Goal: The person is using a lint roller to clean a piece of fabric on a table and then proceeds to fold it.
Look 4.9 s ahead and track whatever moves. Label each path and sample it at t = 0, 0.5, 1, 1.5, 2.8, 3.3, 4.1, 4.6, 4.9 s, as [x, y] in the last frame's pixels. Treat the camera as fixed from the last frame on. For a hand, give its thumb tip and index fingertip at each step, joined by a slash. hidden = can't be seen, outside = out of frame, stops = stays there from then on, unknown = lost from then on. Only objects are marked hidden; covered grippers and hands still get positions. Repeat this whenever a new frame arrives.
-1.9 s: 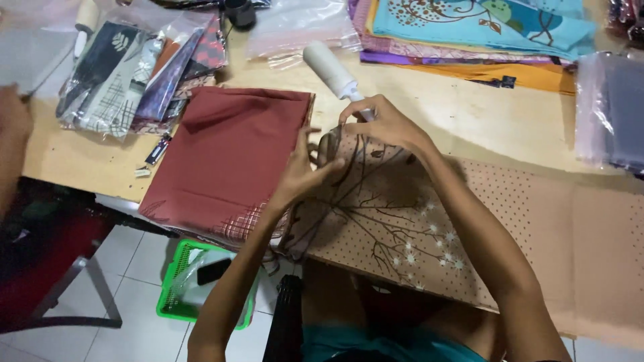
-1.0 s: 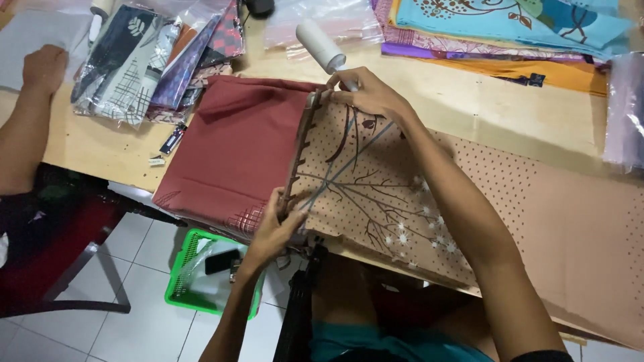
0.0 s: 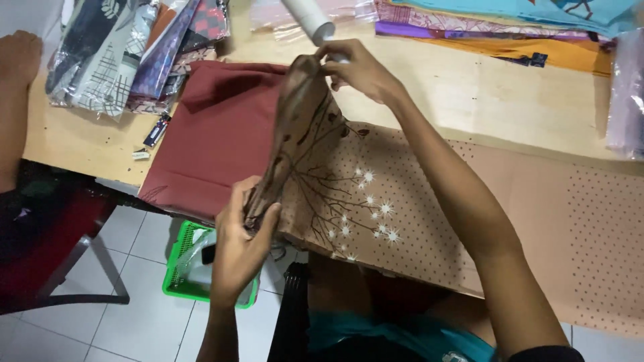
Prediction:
white lint roller: [316, 25] [396, 51] [442, 86] [438, 80] [455, 83] [425, 120] [396, 105] [442, 155] [489, 213]
tan dotted floral fabric: [473, 216] [524, 231] [530, 232] [533, 232] [531, 231] [525, 229] stops
left hand: [277, 203]/[268, 185] [382, 239]/[391, 212] [409, 260]/[434, 242] [427, 274]/[446, 255] [424, 202]/[439, 190] [394, 261]/[388, 213] [388, 289]/[392, 238] [394, 187]/[406, 157] [407, 156]/[436, 158]
right hand: [322, 69]/[313, 64] [399, 89]/[393, 93] [411, 135]/[427, 127] [424, 137]/[420, 123] [432, 131]/[439, 124] [446, 156]/[453, 130] [417, 117]/[414, 104] [441, 201]/[424, 192] [427, 248]/[439, 245]

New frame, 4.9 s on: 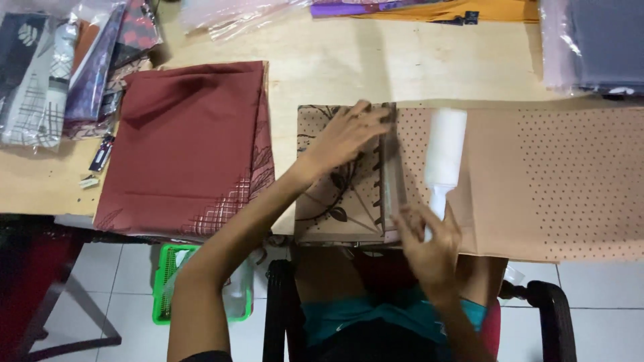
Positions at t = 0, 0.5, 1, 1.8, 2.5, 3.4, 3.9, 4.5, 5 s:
white lint roller: [442, 171] [426, 201] [430, 200] [438, 201] [438, 204] [438, 189] [396, 143] [330, 147] [327, 86]
left hand: [361, 134]/[388, 130] [375, 106]/[378, 115] [376, 114]/[383, 118] [371, 198]/[364, 145] [316, 244]/[313, 222] [330, 254]/[335, 227] [337, 261]/[344, 230] [336, 264]/[343, 225] [337, 269]/[341, 223]
right hand: [391, 219]/[402, 213] [374, 245]/[386, 236] [387, 237]/[391, 235] [398, 238]/[402, 238] [400, 244]/[404, 247] [427, 230]/[417, 223] [382, 201]/[387, 175] [360, 147]/[351, 141] [353, 98]/[351, 83]

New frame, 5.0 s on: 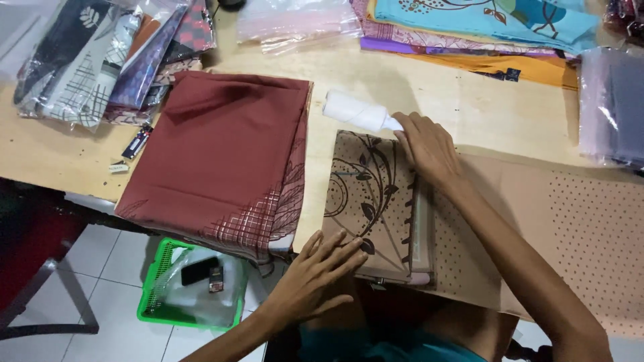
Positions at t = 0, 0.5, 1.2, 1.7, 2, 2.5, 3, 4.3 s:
white lint roller: [371, 116] [360, 170] [356, 265] [425, 183] [396, 166] [453, 146] [444, 220] [536, 238]
left hand: [355, 300]/[368, 254] [352, 207]/[369, 182] [368, 163]/[376, 149] [362, 157]/[368, 140] [374, 171]/[368, 145] [387, 199]/[374, 160] [414, 180]/[436, 167] [423, 299]/[460, 257]
right hand: [396, 132]/[394, 117] [384, 183]/[380, 171] [391, 272]/[384, 264] [428, 237]/[424, 210] [403, 205]/[395, 199] [456, 187]/[446, 171] [472, 242]/[474, 235] [558, 275]/[554, 249]

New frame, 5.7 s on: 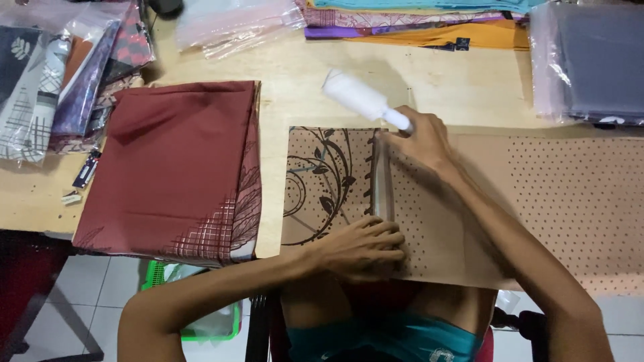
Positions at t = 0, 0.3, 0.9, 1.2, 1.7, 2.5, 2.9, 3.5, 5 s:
white lint roller: [369, 105] [369, 112] [392, 129] [392, 106] [318, 202] [329, 259] [339, 320] [391, 165] [515, 273]
left hand: [382, 277]/[408, 256] [391, 271]/[414, 252] [383, 298]/[406, 252] [373, 297]/[387, 236] [322, 163]/[328, 153] [328, 179]/[327, 159] [328, 179]/[330, 157] [387, 316]/[400, 263] [399, 260]/[401, 210]
right hand: [382, 138]/[389, 121] [388, 130]/[386, 127] [414, 138]/[412, 126] [413, 125]/[412, 119] [344, 216]/[343, 204] [364, 272]/[365, 258] [375, 321]/[371, 303] [417, 174]/[425, 172] [502, 327]/[495, 315]

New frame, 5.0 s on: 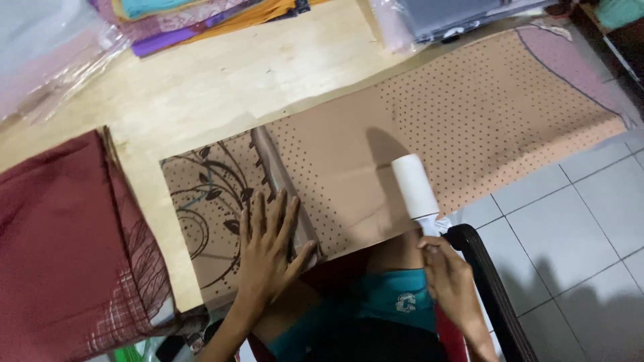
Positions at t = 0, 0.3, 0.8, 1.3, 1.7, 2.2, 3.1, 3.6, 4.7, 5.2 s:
white lint roller: [421, 203] [475, 200] [442, 198] [384, 180] [284, 165] [384, 116] [384, 168] [324, 226] [388, 210] [408, 211]
left hand: [316, 243]/[296, 197] [316, 243]/[298, 196] [314, 243]/[296, 196] [295, 234]/[269, 189] [273, 173]/[254, 135] [276, 176]/[257, 137] [296, 222]/[280, 150] stops
right hand: [427, 255]/[418, 247] [459, 267]/[449, 244] [445, 264]/[433, 239] [398, 279]/[378, 229] [304, 206]/[293, 203] [394, 158]/[383, 158] [403, 220]/[391, 210] [351, 270]/[342, 259] [410, 265]/[409, 250] [420, 269]/[417, 255]

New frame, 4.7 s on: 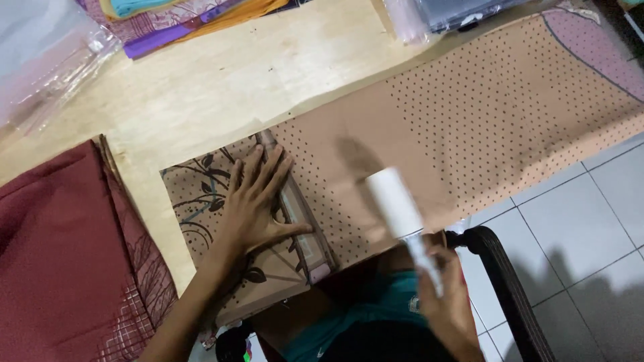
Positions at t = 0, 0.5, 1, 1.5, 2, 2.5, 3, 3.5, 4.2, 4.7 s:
white lint roller: [404, 220] [426, 222] [493, 200] [308, 197] [404, 150] [300, 162] [407, 93] [256, 50] stops
tan dotted floral fabric: [382, 166] [382, 166] [382, 166] [382, 166] [382, 166] [382, 166] [382, 166] [382, 166] [382, 166] [365, 173]
left hand: [311, 235]/[291, 157] [310, 235]/[290, 159] [308, 236]/[288, 160] [308, 236]/[268, 153] [311, 236]/[274, 154] [311, 237]/[273, 155] [310, 237]/[270, 153] [215, 281]/[165, 256] [213, 307]/[183, 287] [184, 324]/[179, 310]
right hand: [428, 277]/[427, 262] [438, 281]/[435, 265] [482, 248]/[468, 242] [334, 248]/[321, 232] [411, 200]/[403, 192] [328, 207]/[316, 196] [416, 141]/[402, 132] [297, 70]/[287, 46] [175, 167]/[140, 181] [156, 163]/[151, 178]

